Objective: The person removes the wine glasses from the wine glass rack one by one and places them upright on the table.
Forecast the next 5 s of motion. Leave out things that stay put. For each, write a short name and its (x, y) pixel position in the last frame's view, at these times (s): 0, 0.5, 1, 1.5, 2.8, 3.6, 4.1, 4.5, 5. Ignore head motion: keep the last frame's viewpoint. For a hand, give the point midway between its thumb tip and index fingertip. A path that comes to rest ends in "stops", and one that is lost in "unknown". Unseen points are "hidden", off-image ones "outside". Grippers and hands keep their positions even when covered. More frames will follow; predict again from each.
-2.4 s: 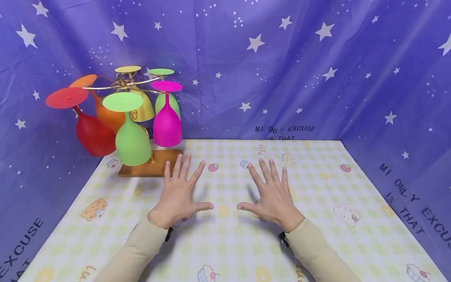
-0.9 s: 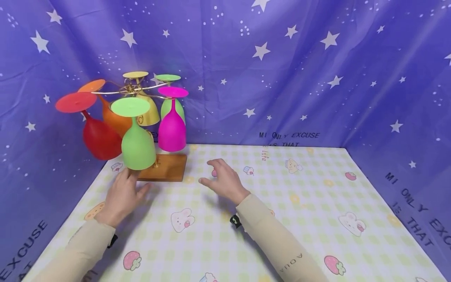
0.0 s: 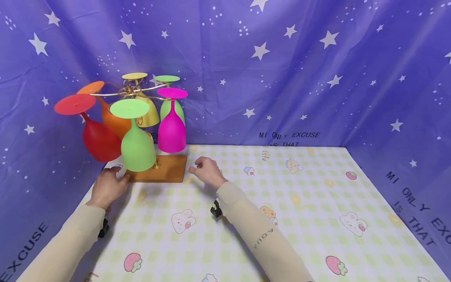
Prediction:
gold wine glass rack with wooden base: (158, 168) (158, 168) (158, 169) (158, 169) (162, 169) (170, 170) (176, 171) (181, 173) (186, 173)
green plastic wine glass: (136, 143) (136, 143) (136, 143) (136, 144) (143, 144) (154, 145) (162, 145) (170, 145) (178, 146)
right hand: (197, 166) (194, 168) (186, 173) (186, 174) (190, 175) (198, 176) (204, 177) (209, 178) (215, 177)

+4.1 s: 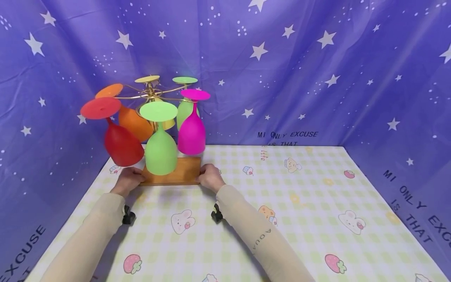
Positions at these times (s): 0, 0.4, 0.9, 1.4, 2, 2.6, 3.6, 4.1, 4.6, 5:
gold wine glass rack with wooden base: (175, 172) (180, 173) (185, 174) (189, 176) (189, 176) (189, 176) (193, 177) (199, 177) (206, 177) (215, 177)
green plastic wine glass: (161, 146) (168, 146) (176, 146) (182, 147) (182, 146) (182, 147) (190, 147) (200, 146) (212, 147) (223, 148)
left hand: (148, 179) (153, 180) (159, 179) (162, 180) (162, 181) (162, 181) (167, 181) (174, 180) (182, 180) (188, 181)
right hand: (203, 178) (208, 178) (214, 178) (218, 178) (219, 178) (219, 178) (223, 177) (230, 177) (239, 179) (247, 179)

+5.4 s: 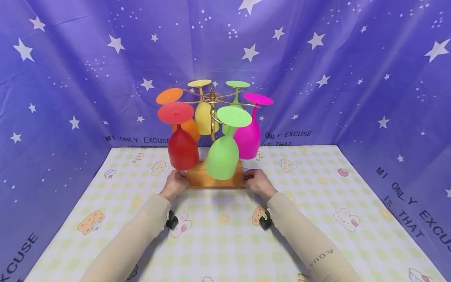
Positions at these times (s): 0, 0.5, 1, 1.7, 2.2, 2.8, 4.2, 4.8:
gold wine glass rack with wooden base: (216, 179) (222, 179) (226, 179) stops
green plastic wine glass: (224, 150) (235, 151) (239, 151) (239, 151) (239, 151) (239, 151) (239, 155) (231, 155)
left hand: (189, 183) (196, 183) (200, 183) (201, 182) stops
right hand: (248, 181) (255, 181) (260, 182) (275, 165) (291, 136) (281, 121) (259, 119) (246, 115)

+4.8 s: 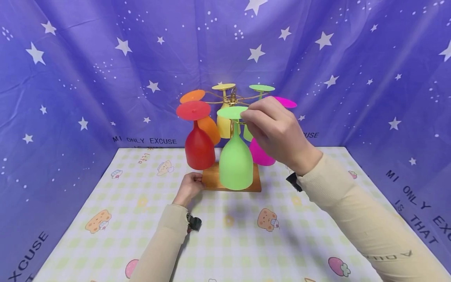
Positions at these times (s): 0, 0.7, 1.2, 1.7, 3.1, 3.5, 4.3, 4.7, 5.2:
green plastic wine glass: (236, 157) (244, 153) (251, 154) (264, 162) (255, 197) (246, 198) (235, 196) (226, 196) (206, 193)
left hand: (209, 183) (209, 183) (209, 183) (209, 183) (237, 209) (233, 203) (221, 200) (213, 198) (195, 196)
right hand: (252, 118) (257, 110) (271, 112) (294, 122) (300, 177) (294, 187) (279, 193) (277, 189) (276, 179)

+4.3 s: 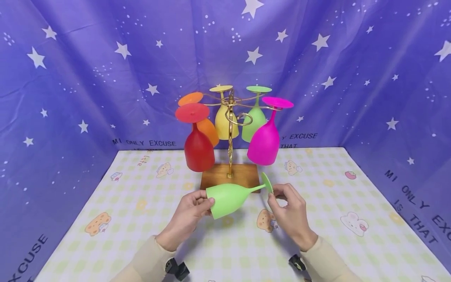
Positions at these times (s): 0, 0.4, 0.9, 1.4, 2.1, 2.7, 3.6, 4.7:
green plastic wine glass: (234, 197) (225, 197) (206, 195) (191, 192) (167, 182) (157, 166) (144, 146) (134, 148)
left hand: (220, 201) (212, 199) (194, 197) (178, 193) (159, 181) (149, 166) (139, 139) (132, 142)
right hand: (278, 193) (276, 189) (275, 180) (270, 174) (264, 173) (264, 180) stops

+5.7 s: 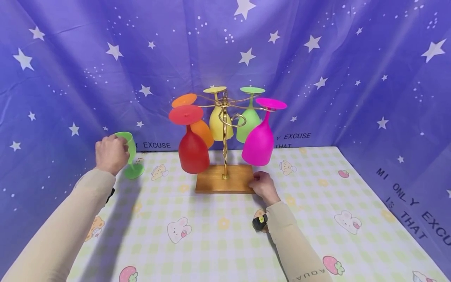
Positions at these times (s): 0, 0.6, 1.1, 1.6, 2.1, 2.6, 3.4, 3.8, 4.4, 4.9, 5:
left hand: (130, 145) (136, 142) (153, 148) (167, 158) (184, 169) (197, 176) (205, 181) stops
right hand: (259, 182) (259, 182) (259, 182) (259, 182) (260, 182) (259, 182) (259, 182) (259, 182) (259, 181) (264, 174) (269, 170)

